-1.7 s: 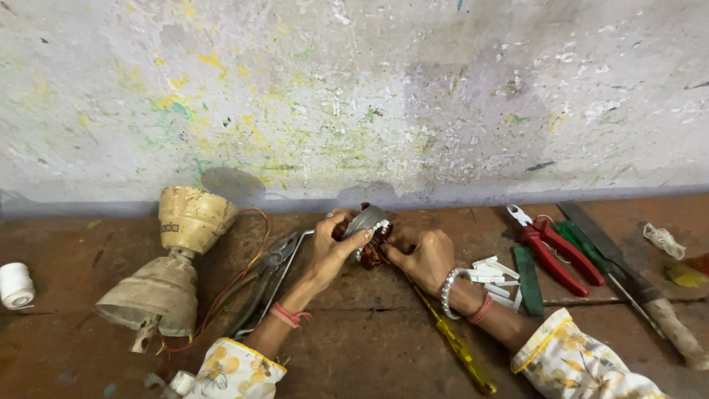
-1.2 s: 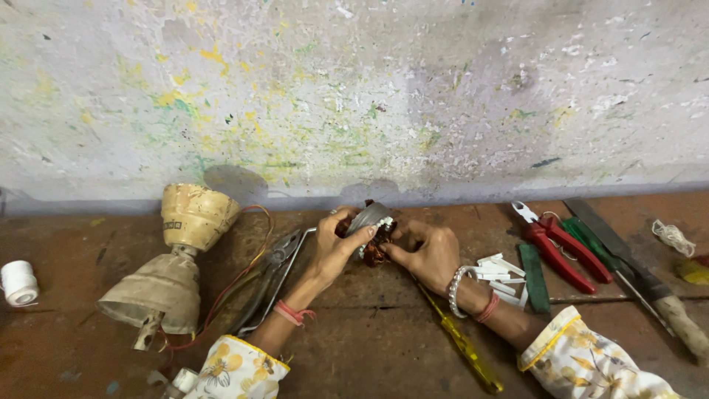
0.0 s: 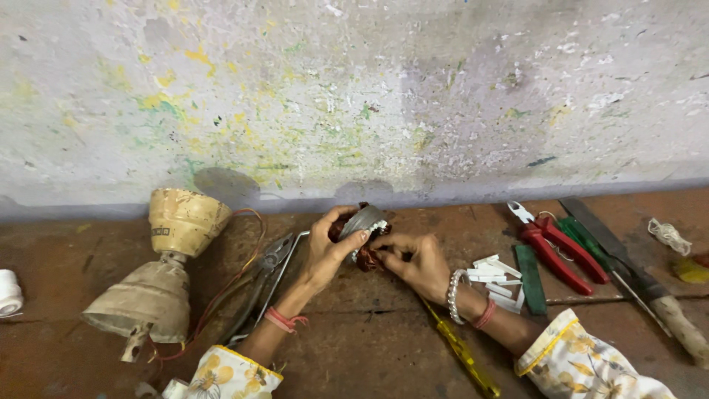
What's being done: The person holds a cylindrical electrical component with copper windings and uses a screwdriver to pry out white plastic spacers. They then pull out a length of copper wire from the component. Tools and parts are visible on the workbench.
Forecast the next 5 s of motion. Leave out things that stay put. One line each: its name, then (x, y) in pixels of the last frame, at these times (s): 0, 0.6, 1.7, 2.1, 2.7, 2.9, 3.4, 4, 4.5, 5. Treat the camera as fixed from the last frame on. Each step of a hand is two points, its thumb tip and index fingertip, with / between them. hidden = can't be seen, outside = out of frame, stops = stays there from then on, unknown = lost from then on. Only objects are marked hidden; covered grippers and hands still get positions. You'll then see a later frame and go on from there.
left hand: (364, 234)/(359, 213) (362, 238)/(359, 224) (363, 237)/(359, 227) (361, 236)/(358, 225) (359, 239)/(357, 225) (358, 241)/(354, 221) (360, 243)/(357, 221) (359, 242)/(355, 224) (356, 243)/(362, 229) (354, 241)/(361, 225)
right hand: (386, 256)/(375, 243) (411, 233)/(397, 227) (391, 261)/(374, 248) (395, 255)/(383, 236) (370, 274)/(374, 249) (376, 257)/(375, 255) (393, 249)/(389, 240) (376, 266)/(382, 254) (395, 246)/(391, 247) (399, 250)/(404, 256)

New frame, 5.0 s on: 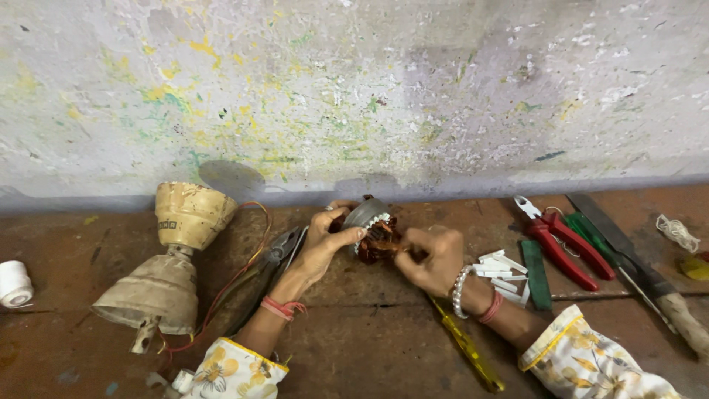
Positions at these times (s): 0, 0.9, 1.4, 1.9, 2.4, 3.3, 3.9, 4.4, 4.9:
grey motor stator with copper windings: (370, 224) (362, 221) (364, 225) (365, 224) (364, 221) (350, 215) (355, 219) stops
length of bundled copper wire: (390, 246) (417, 227) (414, 233) (415, 247) (406, 271) (419, 235) (424, 239) (396, 244) (413, 232)
left hand: (360, 235)/(368, 219) (359, 228)/(355, 224) (363, 235)/(360, 229) (363, 232)/(355, 232) (361, 226)/(362, 223) (348, 223)/(348, 218) (356, 229)/(354, 223) (358, 229)/(357, 224) (361, 226)/(356, 218)
right hand: (406, 244)/(410, 251) (446, 200)/(446, 180) (451, 215)/(437, 179) (421, 247)/(399, 198) (418, 270)/(435, 249) (425, 227)/(430, 196) (452, 195)/(455, 175) (400, 226)/(397, 214) (414, 225)/(413, 199)

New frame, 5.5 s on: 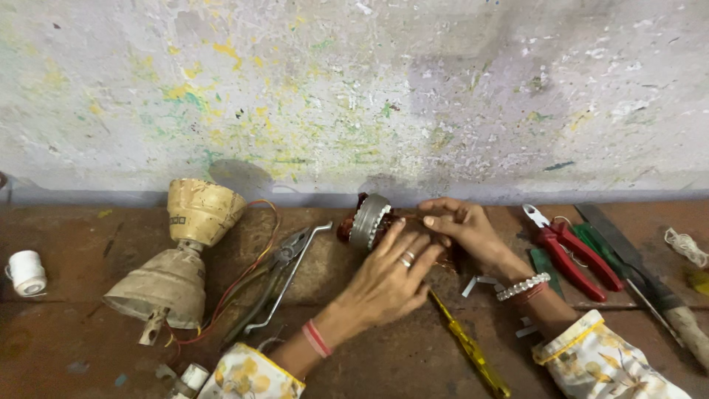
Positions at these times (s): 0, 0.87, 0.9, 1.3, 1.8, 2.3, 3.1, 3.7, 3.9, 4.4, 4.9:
length of bundled copper wire: (443, 253) (442, 260) (443, 263) (442, 271) (439, 267) (437, 212) (443, 206) (445, 207) (444, 206) (419, 238) (393, 270)
left hand: (424, 281)/(430, 245) (412, 301)/(402, 298) (414, 303)/(405, 298) (394, 240)/(371, 192) (362, 231)/(361, 212) (370, 226)/(361, 215) (370, 237)/(365, 216) (372, 235)/(368, 218) (371, 235)/(369, 216) (373, 234)/(367, 211) (372, 230)/(365, 206)
right hand: (427, 221)/(421, 208) (444, 204)/(440, 193) (445, 203)/(440, 192) (444, 208)/(438, 198) (440, 207)/(437, 197) (385, 269)/(400, 252) (404, 254)/(402, 253) (388, 254)/(390, 248) (391, 250)/(392, 246) (413, 225)/(409, 207) (397, 252)/(407, 248)

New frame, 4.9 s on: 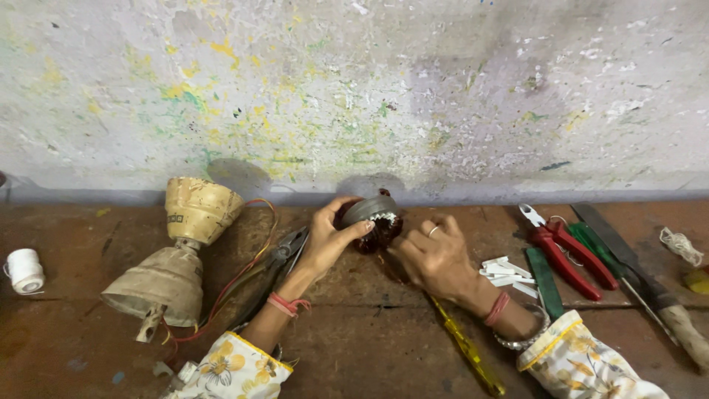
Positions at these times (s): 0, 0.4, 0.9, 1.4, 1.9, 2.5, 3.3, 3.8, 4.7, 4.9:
length of bundled copper wire: (390, 266) (422, 239) (431, 237) (466, 222) (431, 242) (448, 224) (466, 235) stops
left hand: (369, 227)/(362, 202) (366, 225)/(360, 212) (369, 225)/(362, 214) (372, 227)/(363, 215) (369, 222)/(361, 217) (373, 223)/(363, 219) (375, 225)/(363, 213) (374, 226)/(364, 199) stops
right hand: (394, 248)/(404, 244) (444, 236)/(453, 243) (445, 224)/(448, 200) (382, 251)/(404, 196) (437, 208)/(444, 196) (398, 270)/(399, 265) (405, 235)/(408, 226) (400, 241)/(402, 234) (387, 250)/(387, 245) (399, 250)/(399, 248)

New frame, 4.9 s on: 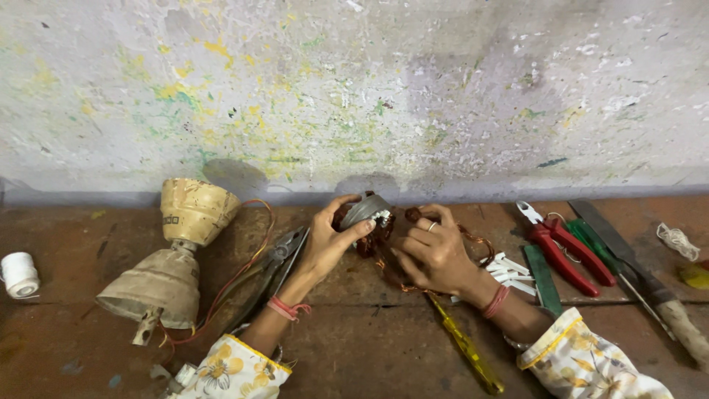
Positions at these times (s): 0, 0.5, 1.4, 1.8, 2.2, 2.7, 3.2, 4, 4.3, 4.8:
length of bundled copper wire: (468, 236) (461, 236) (482, 234) (483, 233) (486, 236) (475, 217) (459, 196) (458, 201) (456, 210) (456, 198)
left hand: (370, 225)/(361, 200) (370, 225)/(363, 206) (370, 227)/(368, 218) (370, 227)/(369, 226) (369, 229)/(368, 223) (360, 241)/(359, 207) (367, 237)/(362, 204) (364, 236)/(365, 207) (364, 232)/(362, 205) (356, 215)/(365, 199)
right hand: (398, 250)/(398, 247) (392, 267)/(392, 265) (392, 242)/(404, 219) (407, 234)/(418, 232) (402, 249)/(406, 230) (390, 258)/(391, 248) (392, 254)/(401, 246) (391, 254)/(393, 250) (388, 256)/(391, 253) (388, 250)/(392, 250)

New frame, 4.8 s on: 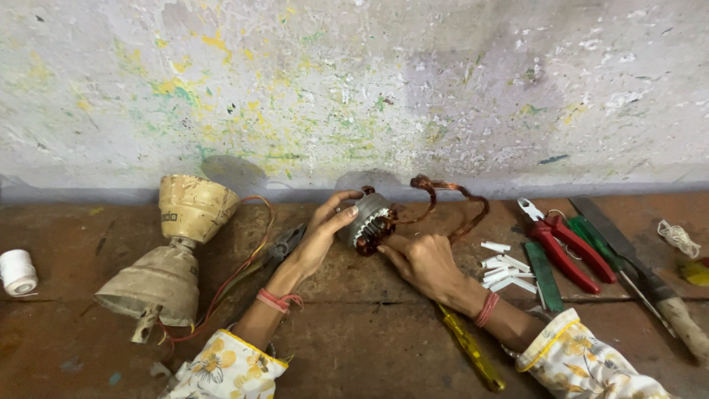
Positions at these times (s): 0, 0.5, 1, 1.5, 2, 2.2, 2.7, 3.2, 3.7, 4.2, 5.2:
length of bundled copper wire: (454, 195) (456, 196) (454, 196) (454, 208) (441, 191) (438, 192) (452, 190) (455, 207) (450, 212) (412, 244) (473, 195)
left hand: (354, 212)/(362, 196) (365, 227)/(359, 201) (364, 228)/(353, 207) (364, 226)/(359, 196) (367, 230)/(349, 188) (369, 234)/(351, 186) (365, 232)/(359, 203) (366, 231)/(355, 194) (363, 232)/(355, 195) (362, 228)/(353, 193) (396, 254)/(384, 215)
right hand: (386, 248)/(390, 248) (388, 250)/(389, 240) (387, 241)/(387, 239) (384, 249)/(388, 236) (399, 240)/(392, 230) (412, 237)/(400, 231) (403, 237)/(410, 198) (402, 252)/(410, 234) (405, 264)/(413, 247) (422, 267)/(419, 254) (503, 181)/(488, 183)

